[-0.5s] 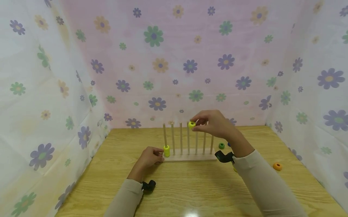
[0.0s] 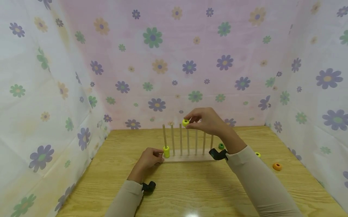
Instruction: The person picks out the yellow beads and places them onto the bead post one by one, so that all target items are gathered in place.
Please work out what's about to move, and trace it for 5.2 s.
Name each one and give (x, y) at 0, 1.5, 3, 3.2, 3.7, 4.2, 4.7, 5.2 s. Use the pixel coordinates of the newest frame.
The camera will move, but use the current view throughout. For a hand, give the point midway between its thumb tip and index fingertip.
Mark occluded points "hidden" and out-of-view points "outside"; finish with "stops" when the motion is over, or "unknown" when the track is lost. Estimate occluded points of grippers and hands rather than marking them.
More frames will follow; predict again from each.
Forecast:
yellow bead: (186, 122) (171, 118) (163, 122) stops
right hand: (188, 124) (173, 119) (166, 123) stops

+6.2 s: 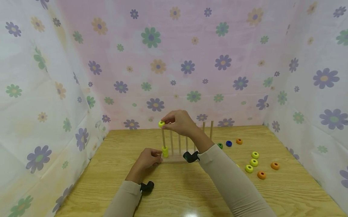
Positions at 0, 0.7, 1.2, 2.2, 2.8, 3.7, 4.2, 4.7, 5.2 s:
yellow bead: (162, 124) (161, 124) (164, 146) stops
right hand: (164, 125) (165, 125) (164, 125) (176, 126) (190, 127) (211, 135) (220, 142) (228, 150) (237, 161)

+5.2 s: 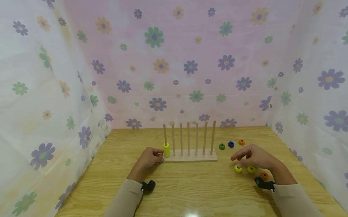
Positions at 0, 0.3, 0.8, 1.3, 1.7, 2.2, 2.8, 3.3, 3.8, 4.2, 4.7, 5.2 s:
yellow bead: (238, 169) (238, 169) (238, 169) (238, 169) (238, 169) (237, 168) (236, 163) (236, 155) (236, 153) (235, 149) (234, 144) (232, 140)
right hand: (239, 162) (240, 165) (241, 169) (240, 169) (240, 169) (240, 167) (239, 163) (239, 156) (238, 154) (237, 150) (237, 145) (234, 141)

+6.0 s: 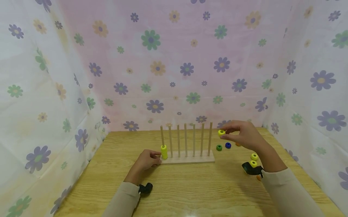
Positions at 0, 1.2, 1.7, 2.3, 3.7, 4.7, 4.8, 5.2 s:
yellow bead: (222, 133) (208, 126) (202, 125) (194, 124) (176, 122) (165, 124) stops
right hand: (224, 134) (211, 127) (205, 126) (197, 126) (178, 124) (168, 125) stops

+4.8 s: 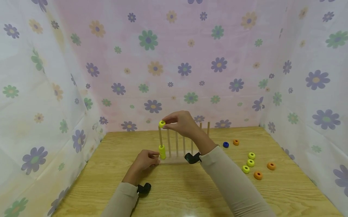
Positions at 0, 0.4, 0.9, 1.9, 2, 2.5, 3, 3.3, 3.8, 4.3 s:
yellow bead: (162, 124) (161, 124) (159, 124) (159, 125) (159, 125) (158, 128) (161, 144) stops
right hand: (165, 125) (164, 125) (163, 125) (162, 126) (162, 126) (163, 126) (163, 126) (166, 125) (177, 126) (187, 124)

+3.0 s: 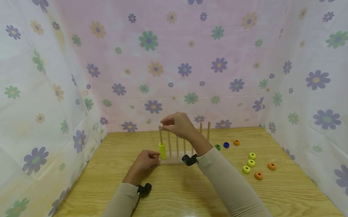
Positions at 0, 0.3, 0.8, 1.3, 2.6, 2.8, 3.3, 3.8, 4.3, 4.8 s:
right hand: (163, 126) (166, 126) (178, 126) (187, 125) (209, 133) (212, 134) (223, 134) (236, 133) (247, 140) (253, 145)

